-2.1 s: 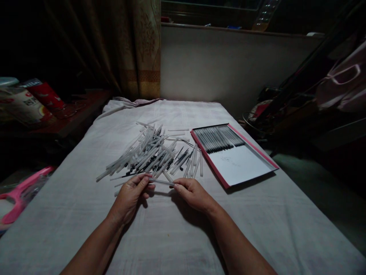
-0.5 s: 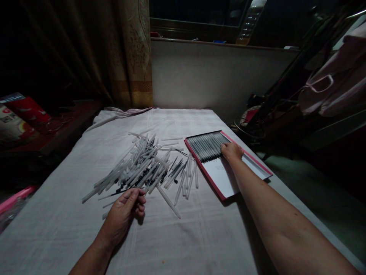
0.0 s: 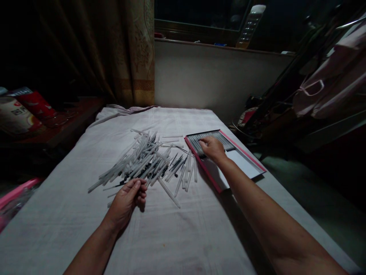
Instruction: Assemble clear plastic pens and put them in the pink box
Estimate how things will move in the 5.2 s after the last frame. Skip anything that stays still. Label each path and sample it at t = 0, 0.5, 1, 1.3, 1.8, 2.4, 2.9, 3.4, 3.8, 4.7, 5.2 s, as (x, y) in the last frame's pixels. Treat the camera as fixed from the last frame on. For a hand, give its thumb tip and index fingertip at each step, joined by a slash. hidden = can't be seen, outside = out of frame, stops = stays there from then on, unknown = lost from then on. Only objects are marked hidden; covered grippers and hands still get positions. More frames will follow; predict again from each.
clear plastic pen barrel: (169, 193) (161, 191) (172, 191) (177, 186) (180, 180) (178, 181) (178, 181) (175, 182) (173, 184) (167, 188) (171, 187)
thin pen ink refill: hidden hidden hidden (138, 178) (141, 178) (146, 178) (146, 179) (147, 181) (147, 182) (157, 184) hidden
left hand: (145, 182)/(144, 183) (145, 184)/(144, 182) (146, 187)/(146, 182) (143, 186)/(144, 183) (130, 182)/(133, 179) (129, 182)/(132, 179) (128, 182)/(132, 180) (130, 183)/(133, 181) (129, 182)/(132, 180) (144, 189)/(149, 183) (144, 182)/(148, 178)
right hand: (200, 143)/(197, 143) (167, 191)/(169, 191) (173, 188)/(171, 189) (177, 184)/(172, 177) (183, 181)/(175, 175) (182, 182)/(173, 177) (182, 183)/(173, 176) (180, 185)/(171, 178) (179, 187)/(170, 181) (173, 190)/(165, 184) (175, 188)/(168, 182)

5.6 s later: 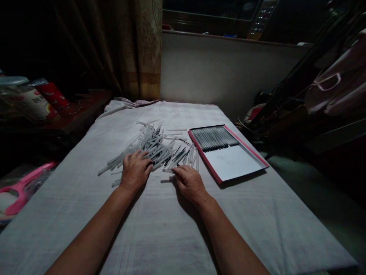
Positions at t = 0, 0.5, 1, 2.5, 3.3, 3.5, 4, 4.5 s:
clear plastic pen barrel: (174, 171) (172, 171) (167, 173) (164, 177) stops
black pen tip: (152, 163) (149, 172) (144, 172) (151, 175) stops
left hand: (151, 165)/(152, 164) (150, 172)/(148, 171) (147, 171)/(144, 170) (152, 174)/(153, 173) (153, 175)/(154, 171) (154, 177)/(155, 172) (154, 178)/(150, 178) (153, 178)/(149, 178)
right hand: (176, 176)/(170, 171) (174, 174)/(169, 169) (171, 177)/(165, 173) (167, 181)/(162, 177) (167, 181)/(161, 177) (167, 181)/(162, 177) (168, 182)/(165, 180) (167, 182)/(165, 177)

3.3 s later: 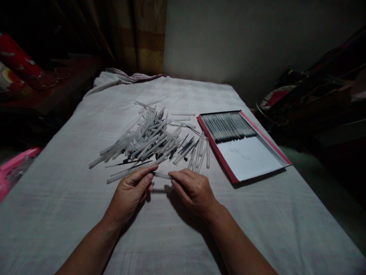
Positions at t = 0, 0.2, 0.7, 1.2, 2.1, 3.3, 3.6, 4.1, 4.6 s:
clear plastic pen barrel: (169, 177) (169, 177) (169, 176) (168, 176) (166, 175) (162, 173) stops
left hand: (157, 175)/(157, 167) (158, 177)/(158, 168) (157, 177)/(152, 174) (156, 177)/(151, 174) (155, 176)/(150, 173) (150, 170)/(146, 168) (151, 172)/(147, 168) (151, 169)/(147, 173) (152, 173)/(148, 168)
right hand: (174, 181)/(166, 176) (174, 181)/(166, 175) (174, 181)/(170, 177) (173, 181)/(170, 173) (174, 181)/(172, 170) (174, 181)/(173, 176) (176, 176)/(175, 184) stops

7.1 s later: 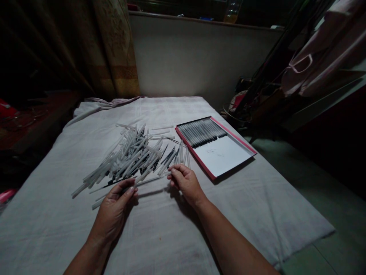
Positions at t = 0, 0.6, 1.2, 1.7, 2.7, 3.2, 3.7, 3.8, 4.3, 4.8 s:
clear plastic pen barrel: (149, 182) (146, 179) (153, 180) (153, 181) (153, 175) (212, 121) (214, 126) stops
left hand: (138, 188)/(133, 180) (136, 186)/(131, 180) (144, 193)/(144, 189) (142, 193)/(145, 193) (144, 189)/(148, 187) (143, 187)/(145, 184) (143, 186)/(144, 185) stops
right hand: (169, 168)/(168, 170) (168, 170)/(167, 172) (167, 173)/(163, 175) (166, 171)/(163, 177) (145, 182)/(143, 183) (212, 125)/(212, 125) (211, 128)/(210, 127) (210, 128)/(210, 127) (193, 125)/(191, 125) (158, 155)/(162, 156)

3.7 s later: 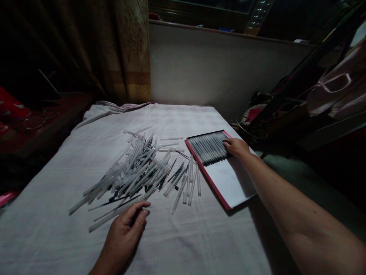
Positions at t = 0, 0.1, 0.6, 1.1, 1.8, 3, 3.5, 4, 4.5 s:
clear plastic pen barrel: hidden hidden hidden (165, 179) (155, 213) (148, 205) (149, 208) (132, 208) (145, 208)
thin pen ink refill: hidden hidden hidden hidden hidden (181, 180) (166, 195) hidden hidden
left hand: (147, 210)/(148, 206) (147, 211)/(148, 206) (147, 210)/(149, 205) (146, 210)/(150, 205) (151, 221)/(153, 212) (146, 217)/(149, 203) (146, 218)/(150, 204) (131, 217)/(138, 201) (140, 219)/(150, 202)
right hand: (224, 143)/(223, 142) (223, 143)/(222, 142) (206, 140)/(204, 140) (166, 171)/(170, 172) (162, 213)/(164, 217) (176, 178)/(179, 178) (160, 201)/(162, 197) (181, 188)/(180, 186) (177, 190)/(178, 189)

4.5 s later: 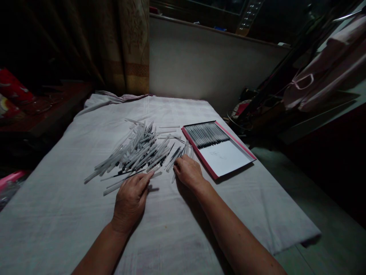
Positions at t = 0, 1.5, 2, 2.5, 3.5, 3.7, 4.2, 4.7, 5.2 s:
clear plastic pen barrel: (150, 176) (161, 184) (160, 183) (160, 183) (159, 183) (159, 183) (159, 182) (159, 182) (159, 176)
black pen tip: (175, 163) (170, 181) (169, 181) (170, 181) (169, 181) (170, 180) (168, 181) (168, 181) (173, 175)
left hand: (146, 184)/(154, 171) (158, 189)/(163, 180) (157, 188)/(163, 179) (157, 188)/(163, 179) (157, 189)/(163, 180) (156, 189)/(162, 179) (156, 189)/(162, 179) (156, 188)/(163, 179) (147, 176)/(150, 169)
right hand: (175, 166)/(175, 166) (171, 178)/(169, 184) (171, 180)/(169, 186) (172, 181)/(170, 184) (171, 183)/(170, 184) (171, 184)/(169, 181) (171, 182)/(170, 187) (170, 180)/(172, 191) (173, 178)/(170, 180)

